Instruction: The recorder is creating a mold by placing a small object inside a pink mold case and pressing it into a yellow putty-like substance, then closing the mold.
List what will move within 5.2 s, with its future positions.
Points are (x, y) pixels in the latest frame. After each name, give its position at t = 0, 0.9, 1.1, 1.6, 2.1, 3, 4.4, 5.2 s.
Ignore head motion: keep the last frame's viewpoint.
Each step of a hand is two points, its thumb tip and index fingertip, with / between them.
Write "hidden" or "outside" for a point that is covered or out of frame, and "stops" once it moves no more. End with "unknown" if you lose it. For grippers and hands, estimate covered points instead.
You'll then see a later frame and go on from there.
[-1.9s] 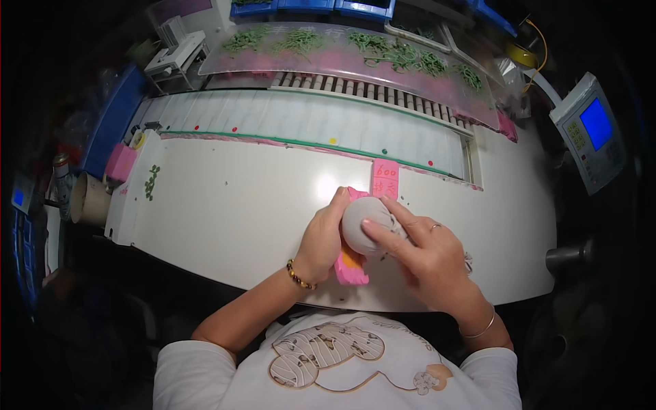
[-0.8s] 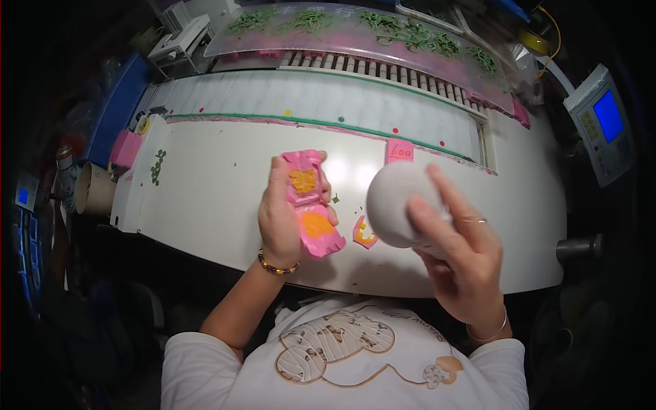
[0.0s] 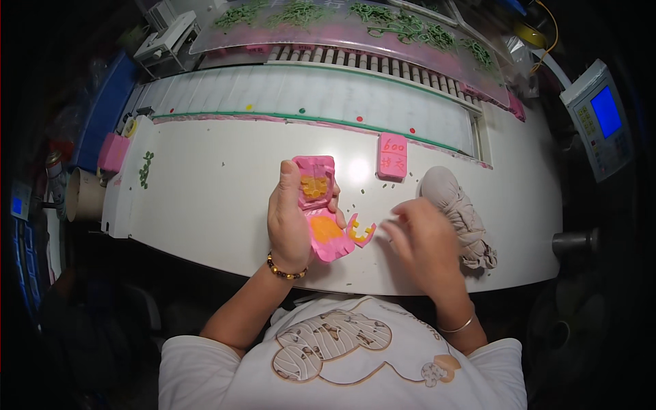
pink mold case with yellow lining: (321, 208) (359, 242) (363, 246) (373, 250) (401, 222) (380, 224) (375, 226) (374, 229)
black rubber band: hidden hidden hidden hidden (370, 197) (358, 193) (334, 195) (345, 203)
left hand: (279, 162)/(327, 164) (336, 184)/(378, 215) (340, 186)/(382, 217) (346, 189)/(392, 219) (387, 217)/(388, 203) (359, 198)/(370, 204) (360, 214)/(355, 192) (363, 226)/(362, 196)
right hand: (394, 227)/(404, 212) (366, 224)/(383, 219) (370, 221)/(391, 210) (377, 220)/(389, 222) (400, 211)/(414, 211) (378, 232)/(391, 214) (376, 229)/(385, 209) (385, 227)/(389, 210)

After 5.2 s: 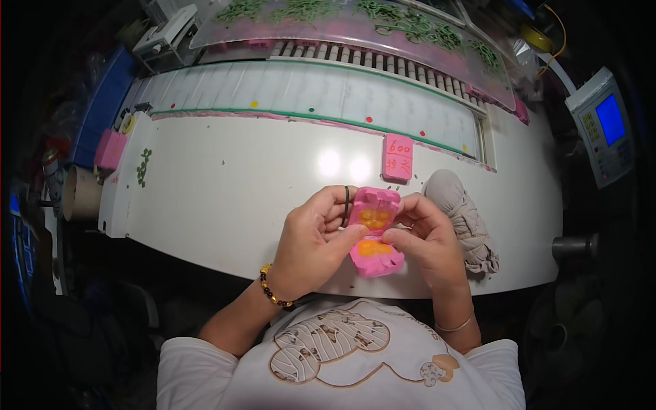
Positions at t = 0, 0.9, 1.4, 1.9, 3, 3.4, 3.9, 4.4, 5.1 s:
black rubber band: (346, 205) (353, 210) (348, 215) (345, 205) (343, 202) (342, 203) (338, 202) (340, 203) (338, 192)
left hand: (364, 228)/(364, 198) (369, 228)/(370, 211) (365, 230)/(365, 212) (363, 227)/(363, 197) (363, 235)/(360, 198) (365, 232)/(359, 201) (361, 230)/(357, 199) (359, 225)/(359, 198) (358, 211)/(359, 201)
right hand: (387, 230)/(390, 212) (389, 222)/(393, 205) (383, 230)/(389, 211) (378, 228)/(382, 207) (374, 238)/(380, 214) (376, 237)/(380, 213) (379, 237)/(383, 210) (379, 233)/(384, 205) (388, 214)/(387, 198)

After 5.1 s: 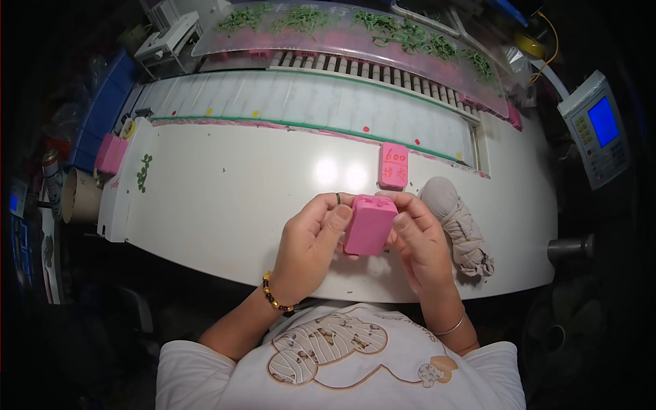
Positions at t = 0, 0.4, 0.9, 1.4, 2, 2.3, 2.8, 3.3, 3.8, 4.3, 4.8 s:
pink mold case with yellow lining: (370, 225) (380, 245) (365, 226) (391, 210) (388, 232) (388, 218) (404, 198) (298, 87) (266, 73) (249, 62) (249, 62)
black rubber band: (338, 199) (357, 215) (338, 207) (357, 213) (376, 226) (370, 206) (379, 204) hidden hidden hidden hidden
left hand: (357, 217)/(358, 208) (371, 241)/(363, 223) (362, 236)/(348, 211) (371, 237)/(370, 220) (362, 249)/(376, 211) (361, 251)/(361, 224) (327, 209)/(317, 194) (294, 115)/(281, 100) (265, 98)/(252, 84) (316, 166)/(306, 171) (315, 163)/(307, 169)
right hand: (387, 220)/(385, 204) (387, 247)/(396, 225) (371, 239)/(390, 209) (375, 228)/(392, 198) (383, 243)/(390, 219) (389, 235)/(398, 205) (394, 204)/(400, 182) (427, 181)/(428, 154) (561, 176)/(570, 171) (583, 164)/(586, 160) (585, 167)/(585, 164)

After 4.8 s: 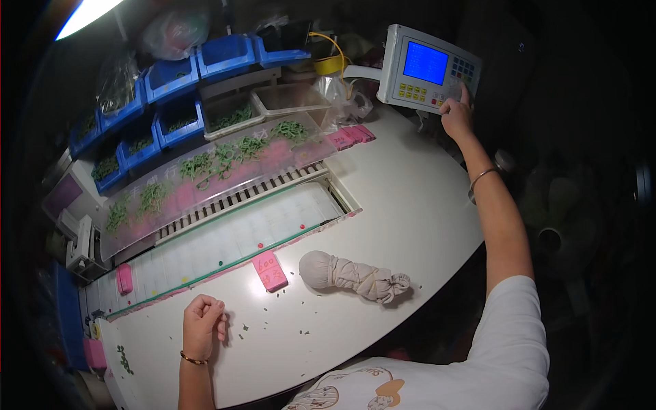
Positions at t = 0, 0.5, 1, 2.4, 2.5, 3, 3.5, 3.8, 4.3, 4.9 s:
pink mold case marked 600: (270, 271) (270, 271) (270, 271) (251, 304) (246, 312) (250, 336) (257, 337) (256, 337) (259, 335) (255, 347)
green wax sprig casting: hidden hidden hidden (236, 311) (233, 307) hidden hidden hidden (243, 332) (258, 306)
left hand: (219, 302)/(218, 309) (220, 302)/(219, 309) (225, 302)/(224, 307) (255, 321)/(225, 286) (236, 314)/(223, 289) (224, 314)/(228, 323) (237, 318)/(236, 330) (236, 315)/(236, 327) (230, 311)/(232, 311) (236, 311)/(233, 301)
right hand: (445, 112)/(443, 110) (454, 122)/(451, 113) (324, 222)/(314, 192) (263, 315)/(249, 280) (261, 330)/(245, 302) (261, 329)/(245, 319) (270, 326)/(252, 321) (260, 325)/(252, 319) (257, 327)/(251, 323) (261, 297)/(262, 290)

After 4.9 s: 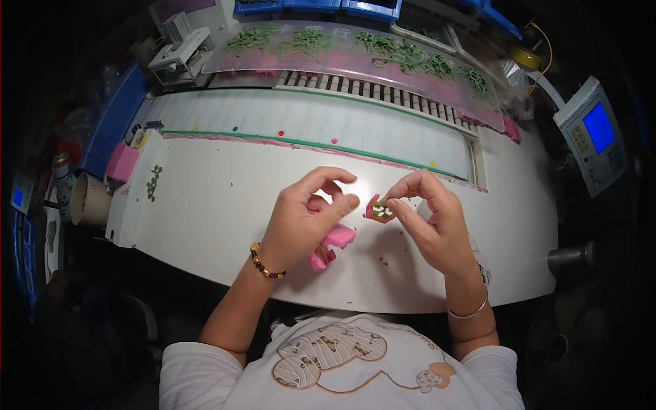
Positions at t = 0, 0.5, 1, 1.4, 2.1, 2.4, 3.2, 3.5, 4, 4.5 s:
pink mold case marked 600: (331, 246) (341, 249) (360, 248) (358, 250) (352, 254) (353, 253) (356, 253) (348, 255) (348, 262) (351, 256)
U-shaped pink and yellow mold insert: (378, 213) (368, 217) (373, 199) (374, 207) (376, 207) (374, 206) (365, 208) (368, 211) (369, 213) (380, 219)
green wax sprig casting: (382, 209) (369, 208) (382, 189) (379, 193) (380, 196) (384, 202) (377, 195) (369, 202) (359, 214) (362, 209)
left hand: (348, 198)/(348, 187) (354, 200)/(353, 200) (343, 186)/(352, 193) (340, 188)/(350, 194) (358, 204)/(362, 204) (360, 211)/(358, 210) (353, 208)/(354, 206) (353, 206)/(355, 197) (362, 223)/(362, 213) (361, 216)/(359, 214)
right hand: (394, 203)/(399, 197) (386, 205)/(384, 203) (411, 187)/(398, 186) (406, 190)/(389, 189) (386, 200)/(384, 191) (375, 212)/(377, 209) (381, 205)/(376, 189) (378, 213)/(381, 179) (379, 214)/(377, 202) (398, 199)/(396, 188)

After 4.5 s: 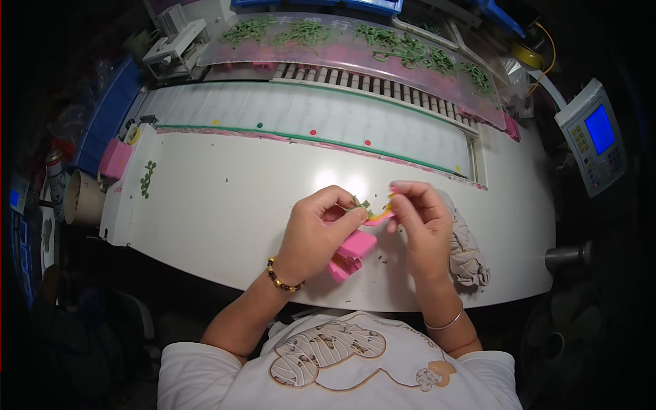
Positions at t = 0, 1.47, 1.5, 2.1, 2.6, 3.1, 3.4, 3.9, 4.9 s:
pink mold case marked 600: (351, 254) (344, 250) (343, 249) (352, 252) (355, 254) (268, 232) (91, 195) (140, 185) (346, 228)
U-shaped pink and yellow mold insert: (380, 216) (377, 232) stops
green wax sprig casting: (362, 206) (369, 218) (371, 216) (364, 210) (364, 216) hidden hidden hidden hidden
left hand: (361, 213)/(358, 212) (349, 212)/(351, 206) (350, 206)/(351, 197) (356, 215)/(355, 211) (354, 222)/(352, 219) (261, 191)/(258, 188) (73, 166)/(74, 167) (119, 138)/(139, 133) (336, 171)/(381, 205)
right hand: (399, 197)/(397, 185) (379, 209)/(382, 210) (385, 204)/(386, 205) (380, 206)/(379, 203) (377, 216)/(380, 215) (410, 187)/(412, 196) (423, 193)/(426, 193) (402, 216)/(399, 202) (409, 259)/(408, 240)

